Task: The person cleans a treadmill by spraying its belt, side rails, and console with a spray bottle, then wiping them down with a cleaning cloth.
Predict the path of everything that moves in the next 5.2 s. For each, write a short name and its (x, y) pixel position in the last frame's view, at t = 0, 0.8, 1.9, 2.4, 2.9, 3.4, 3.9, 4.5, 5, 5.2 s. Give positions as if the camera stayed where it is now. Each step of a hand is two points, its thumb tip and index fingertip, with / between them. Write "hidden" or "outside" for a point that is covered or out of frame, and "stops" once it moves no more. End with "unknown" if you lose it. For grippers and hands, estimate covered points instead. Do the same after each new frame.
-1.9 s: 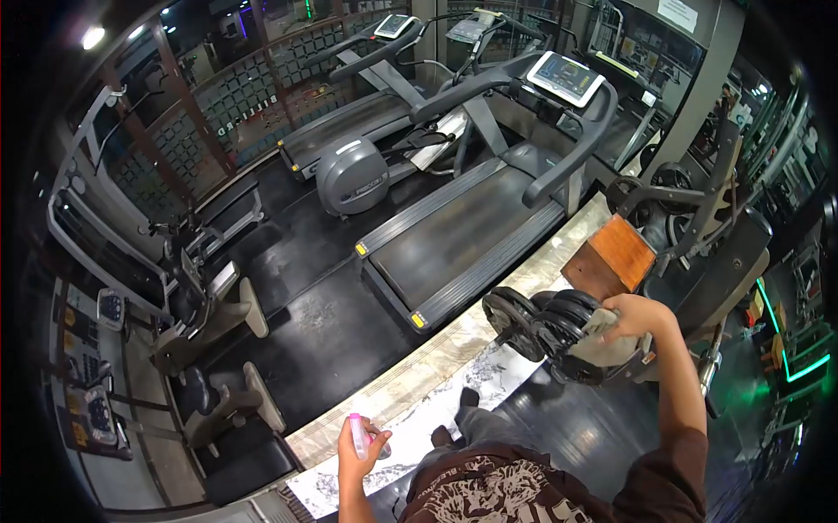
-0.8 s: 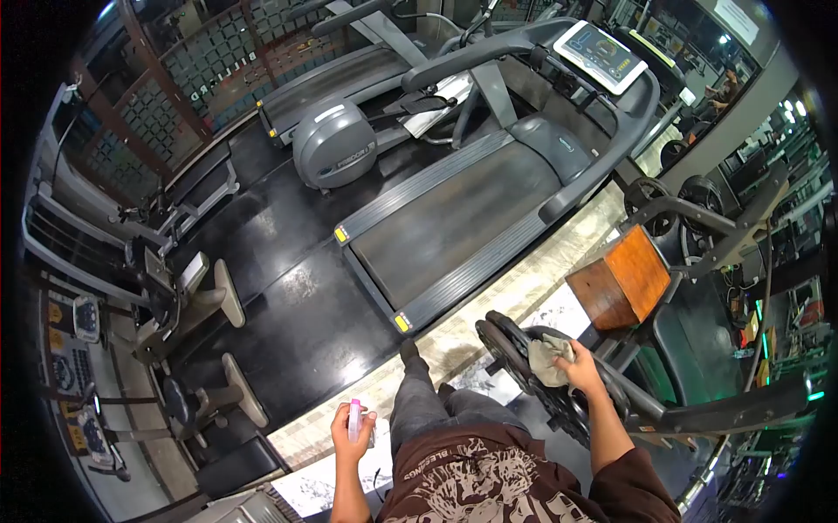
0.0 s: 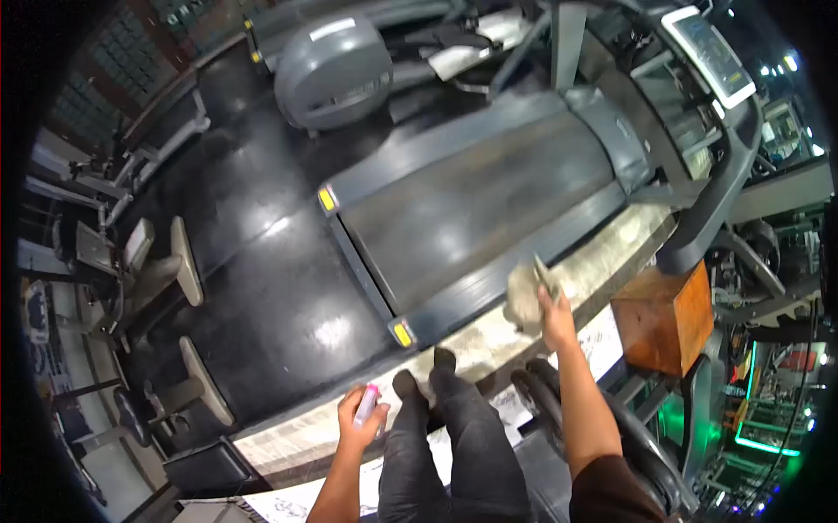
clear spray bottle with pink nozzle: (368, 407) (421, 356) (394, 362) (391, 359) (390, 356) (391, 352) (400, 349) stops
beige cleaning cloth: (528, 294) (473, 297) (440, 293) (462, 277) (430, 304) (410, 321) (418, 312) (443, 291) (464, 277) (467, 269)
left hand: (387, 406)/(376, 398) (431, 352)/(423, 353) (404, 355)/(397, 359) (402, 354)/(394, 355) (400, 350)/(393, 353) (401, 346)/(394, 349) (411, 344)/(402, 345) stops
right hand: (540, 289)/(543, 278) (474, 288)/(475, 285) (440, 308)/(438, 290) (462, 290)/(465, 275) (441, 308)/(434, 303) (420, 330)/(410, 325) (427, 326)/(421, 319) (441, 308)/(441, 294) (472, 286)/(466, 276) (465, 283)/(470, 266)

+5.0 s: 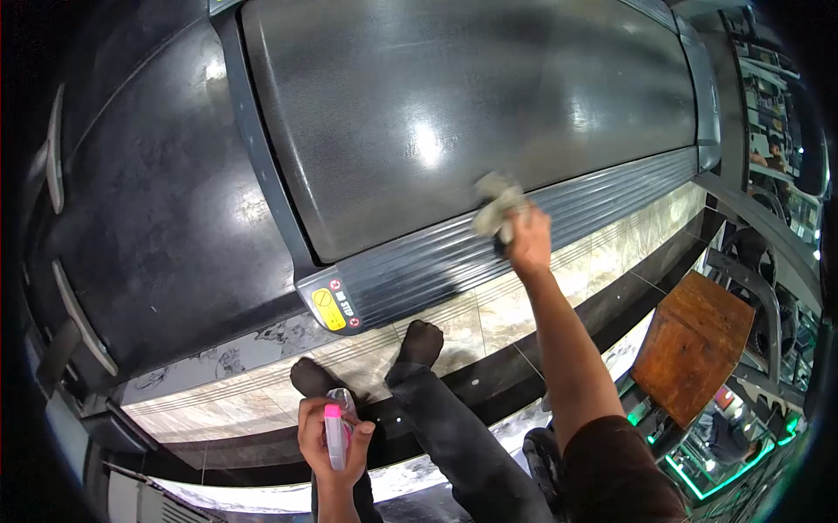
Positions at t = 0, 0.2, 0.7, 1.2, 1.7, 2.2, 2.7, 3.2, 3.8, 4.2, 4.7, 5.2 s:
clear spray bottle with pink nozzle: (337, 429) (337, 428) (365, 430) (381, 420) (366, 422) (370, 415) (384, 409) (387, 404) (385, 402) (381, 401) (379, 408) (371, 410)
beige cleaning cloth: (499, 207) (515, 195) (470, 218) (386, 336) (580, 193) (397, 274) (546, 214) (534, 208) (402, 284) (566, 193) (460, 255) (413, 282)
left hand: (376, 420)/(346, 412) (376, 419)/(345, 410) (402, 422)/(373, 410) (415, 410)/(389, 403) (399, 413)/(374, 408) (408, 408)/(378, 394) (420, 403)/(393, 392) (424, 398)/(394, 385) (423, 392)/(396, 380) (418, 394)/(389, 385) (415, 399)/(390, 385) (406, 400)/(380, 393)
right hand: (509, 231)/(506, 209) (498, 223)/(526, 192) (494, 236)/(490, 226) (405, 344)/(395, 340) (559, 205)/(583, 200) (420, 296)/(402, 285) (538, 244)/(551, 214) (548, 227)/(545, 206) (417, 306)/(399, 294) (567, 220)/(572, 193) (482, 270)/(469, 255) (422, 314)/(412, 292)

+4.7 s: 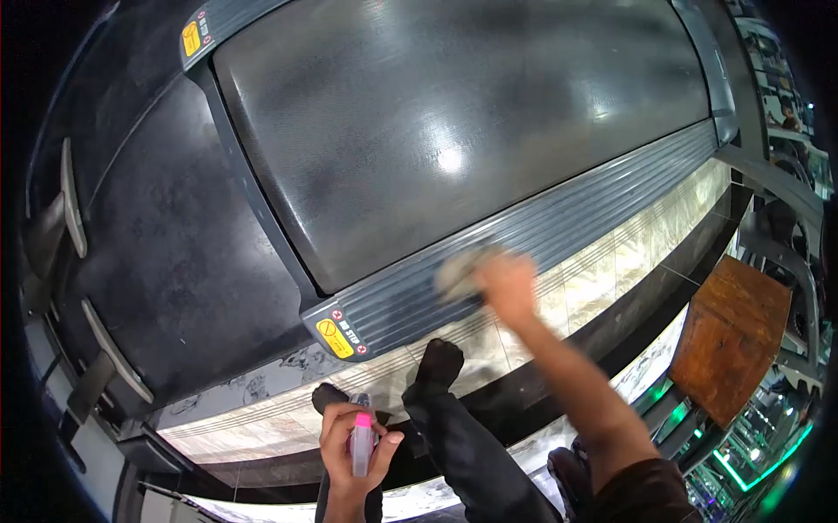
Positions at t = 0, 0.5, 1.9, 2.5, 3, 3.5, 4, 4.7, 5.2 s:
clear spray bottle with pink nozzle: (363, 439) (355, 441) outside outside (131, 344) (134, 290) (137, 286) (139, 292) (141, 298)
beige cleaning cloth: (463, 273) (417, 305) (391, 416) (340, 352) (266, 203) (195, 102) (251, 220) (292, 255) (212, 140)
left hand: (401, 432)/(373, 417) (389, 433)/(365, 425) outside outside/(181, 521) (137, 326)/(134, 322) (139, 272)/(140, 277) (141, 265)/(144, 273) (144, 271)/(144, 277) (146, 277)/(147, 283)
right hand: (488, 287)/(473, 272) (428, 337)/(416, 315) (403, 431)/(395, 407) (351, 368)/(352, 340) (271, 204)/(276, 179) (196, 115)/(194, 108) (246, 245)/(241, 236) (287, 299)/(286, 290) (219, 163)/(215, 152)

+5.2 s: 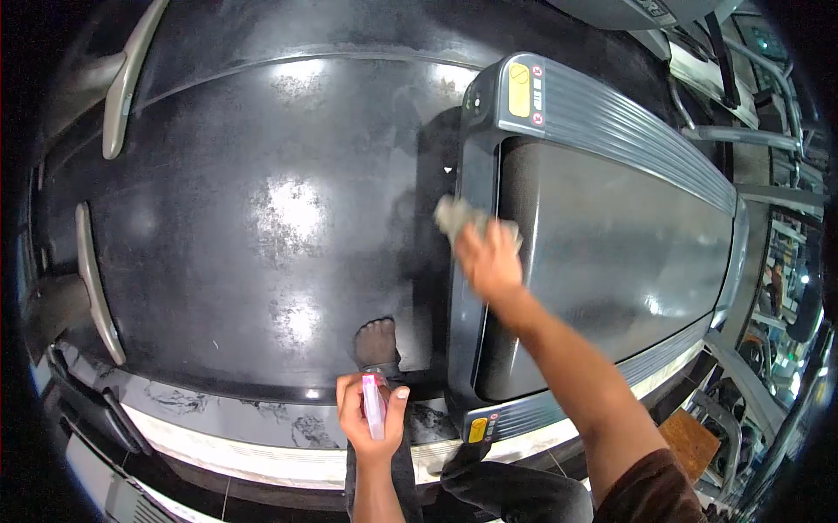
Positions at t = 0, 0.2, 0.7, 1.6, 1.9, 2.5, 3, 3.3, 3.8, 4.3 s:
clear spray bottle with pink nozzle: (375, 405) (375, 403) (374, 394) (376, 392) (374, 393) (379, 397) (378, 402) (362, 411) outside outside
beige cleaning cloth: (465, 222) (458, 355) (469, 168) (460, 196) (460, 360) (458, 278) (440, 179) (454, 259) (481, 435) (554, 405)
left hand: (404, 388)/(381, 384) (405, 385)/(383, 382) (406, 381)/(381, 376) (407, 377)/(384, 373) (405, 378)/(381, 373) (411, 381)/(385, 376) (410, 389)/(386, 386) (388, 397)/(371, 394) (400, 520)/(371, 517) outside
right hand: (469, 257)/(461, 236) (455, 386)/(450, 372) (472, 199)/(466, 185) (459, 232)/(456, 216) (438, 387)/(437, 372) (451, 310)/(451, 284) (452, 212)/(448, 199) (459, 294)/(458, 277) (494, 450)/(489, 431) (564, 418)/(567, 388)

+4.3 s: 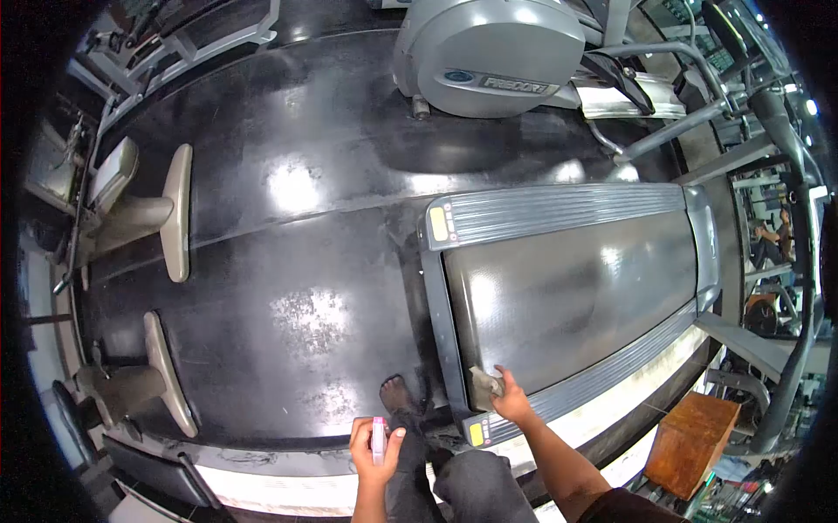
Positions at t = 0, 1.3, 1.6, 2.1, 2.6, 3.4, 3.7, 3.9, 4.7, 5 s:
clear spray bottle with pink nozzle: (378, 439) (452, 250) (476, 249) (492, 240) (481, 234) (463, 270) (472, 261) (480, 261) (471, 254) (502, 260)
beige cleaning cloth: (486, 387) (510, 210) (530, 200) (550, 190) (497, 203) (489, 190) (468, 205) (541, 195) (453, 214) (547, 202)
left hand: (403, 430)/(386, 429) (476, 251)/(457, 246) (495, 252)/(479, 244) (513, 240)/(496, 232) (493, 232)/(477, 232) (477, 268)/(463, 266) (485, 260)/(471, 256) (496, 261)/(480, 258) (484, 254)/(470, 250) (515, 260)/(504, 255)
right hand: (493, 393)/(492, 377) (522, 223)/(516, 206) (542, 213)/(536, 194) (557, 201)/(559, 182) (500, 218)/(484, 205) (476, 209)/(487, 187) (478, 219)/(463, 213) (553, 208)/(540, 196) (472, 232)/(464, 226) (560, 210)/(552, 202)

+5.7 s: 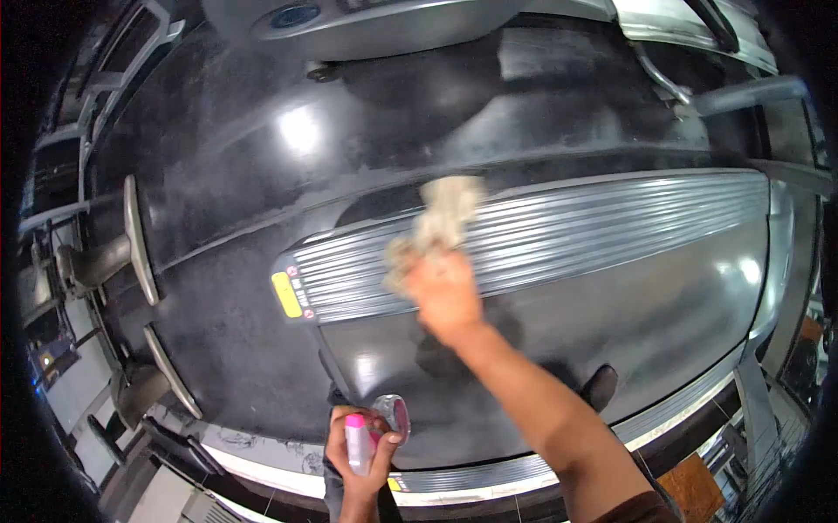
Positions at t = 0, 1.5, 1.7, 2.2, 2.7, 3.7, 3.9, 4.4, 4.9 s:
clear spray bottle with pink nozzle: (369, 434) (557, 380) (576, 374) (566, 364) (454, 400) (297, 425) (268, 420) (209, 415) (216, 410)
beige cleaning cloth: (440, 224) (713, 195) (709, 214) (651, 193) (662, 185) (605, 200) (533, 214) (250, 337) (497, 201)
left hand: (398, 432)/(372, 420) (577, 380)/(559, 363) (594, 374)/(577, 359) (584, 365)/(568, 350) (488, 405)/(458, 384) (321, 431)/(302, 412) (287, 427)/(273, 407) (219, 419)/(215, 403) (228, 415)/(220, 399)
right hand: (422, 293)/(407, 268) (713, 224)/(713, 201) (692, 225)/(702, 201) (660, 221)/(651, 205) (656, 204)/(670, 187) (601, 224)/(611, 196) (524, 242)/(534, 212) (263, 345)/(254, 335) (484, 231)/(497, 201)

